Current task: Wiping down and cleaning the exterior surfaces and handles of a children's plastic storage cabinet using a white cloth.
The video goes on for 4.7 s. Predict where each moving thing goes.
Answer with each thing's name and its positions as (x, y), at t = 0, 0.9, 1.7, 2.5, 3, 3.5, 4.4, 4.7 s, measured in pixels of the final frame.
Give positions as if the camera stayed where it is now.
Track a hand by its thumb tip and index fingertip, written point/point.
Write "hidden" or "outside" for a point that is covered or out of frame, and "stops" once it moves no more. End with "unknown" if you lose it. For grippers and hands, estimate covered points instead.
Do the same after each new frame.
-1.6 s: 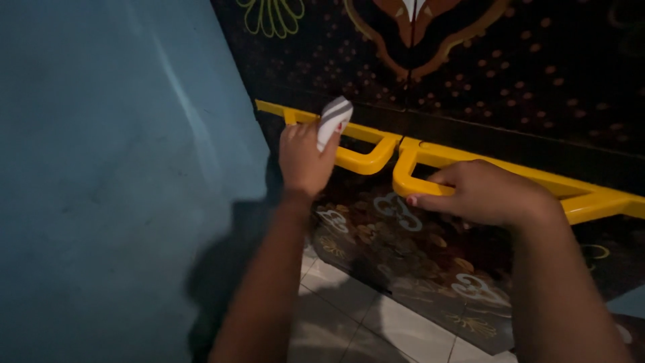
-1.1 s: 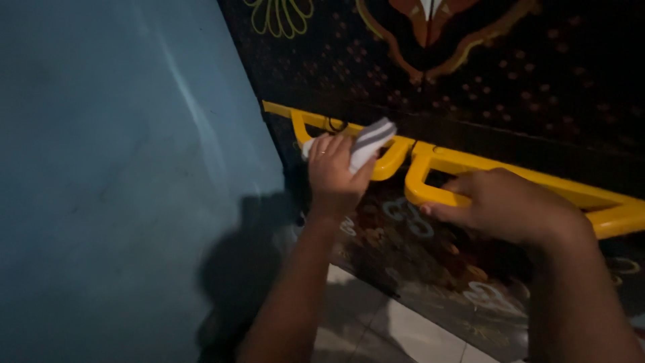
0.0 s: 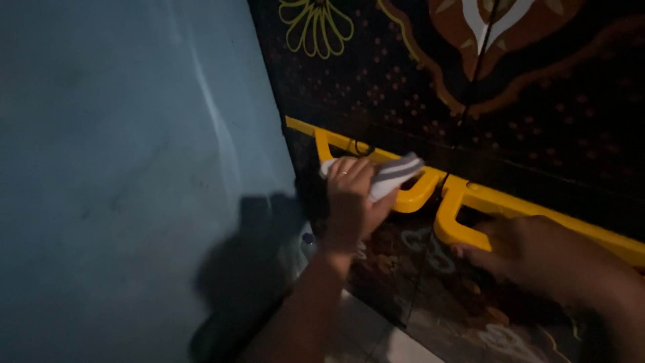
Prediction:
white cloth with grey stripes: (385, 176) (358, 140) (400, 183) (347, 148) (335, 122) (366, 139) (373, 156) (420, 193)
left hand: (398, 183)/(384, 169) (359, 149)/(353, 148) (413, 191)/(394, 175) (346, 154)/(340, 162) (335, 125)/(339, 131) (375, 143)/(364, 151) (382, 167)/(377, 151) (431, 205)/(425, 175)
right hand: (464, 252)/(487, 259) (459, 246)/(485, 259) (462, 255)/(489, 249) (456, 254)/(473, 243) (455, 244)/(480, 257) (458, 240)/(490, 254) (466, 251)/(482, 241) (466, 250)/(478, 228)

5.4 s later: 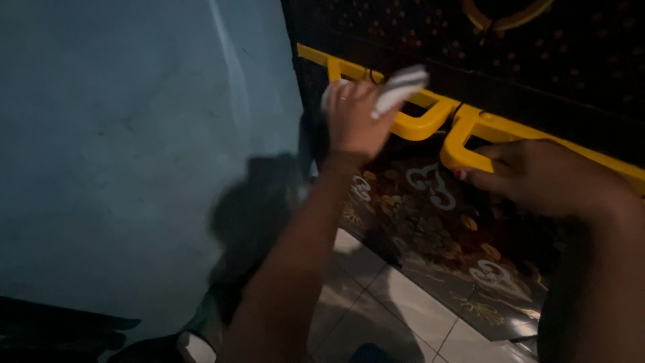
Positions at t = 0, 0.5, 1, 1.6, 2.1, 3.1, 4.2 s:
white cloth with grey stripes: (388, 95) (401, 124) (422, 112) (432, 109) (435, 99) (408, 121) (393, 106)
left hand: (396, 102)/(382, 96) (423, 145)/(431, 121) (434, 123)/(428, 98) (436, 121)/(433, 102) (443, 114)/(439, 93) (430, 145)/(437, 120) (403, 123)/(409, 96)
right hand: (469, 178)/(491, 162) (474, 181)/(492, 159) (469, 177)/(488, 167) (476, 177)/(501, 174) (476, 174)/(497, 161) (472, 178)/(491, 176) (474, 178)/(493, 171)

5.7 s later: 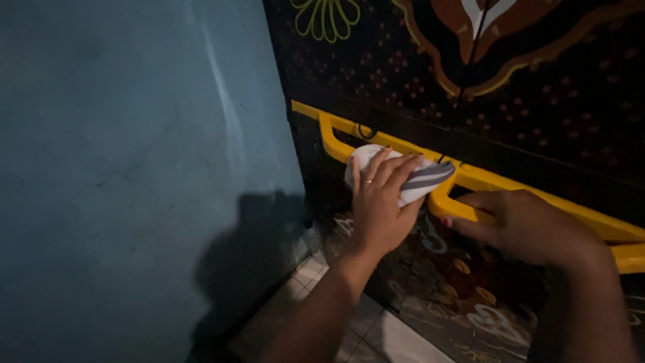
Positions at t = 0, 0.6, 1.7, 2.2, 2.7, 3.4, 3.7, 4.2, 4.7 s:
white cloth with grey stripes: (399, 175) (350, 136) (379, 153) (359, 142) (394, 166) (367, 146) (402, 168) (361, 140) (394, 163)
left hand: (421, 192)/(419, 161) (362, 143)/(353, 134) (392, 160)/(377, 156) (370, 147)/(359, 144) (410, 176)/(398, 157) (380, 156)/(369, 143) (420, 178)/(405, 159) (372, 147)/(361, 133) (412, 175)/(397, 160)
right hand: (448, 224)/(465, 209) (450, 221)/(467, 219) (447, 222)/(464, 215) (448, 223)/(470, 201) (449, 221)/(466, 210) (451, 222)/(468, 223) (452, 222)/(470, 219) (452, 221)/(471, 221) (449, 224)/(472, 226)

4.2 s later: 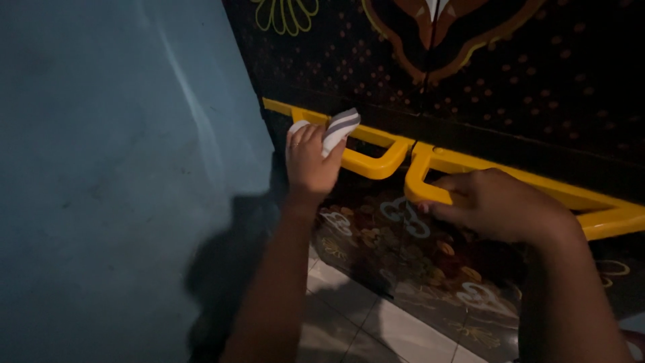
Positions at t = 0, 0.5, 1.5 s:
white cloth with grey stripes: (331, 134) (365, 154) (350, 144)
left hand: (342, 140)/(330, 127) (383, 164)/(367, 151) (366, 153)/(353, 143)

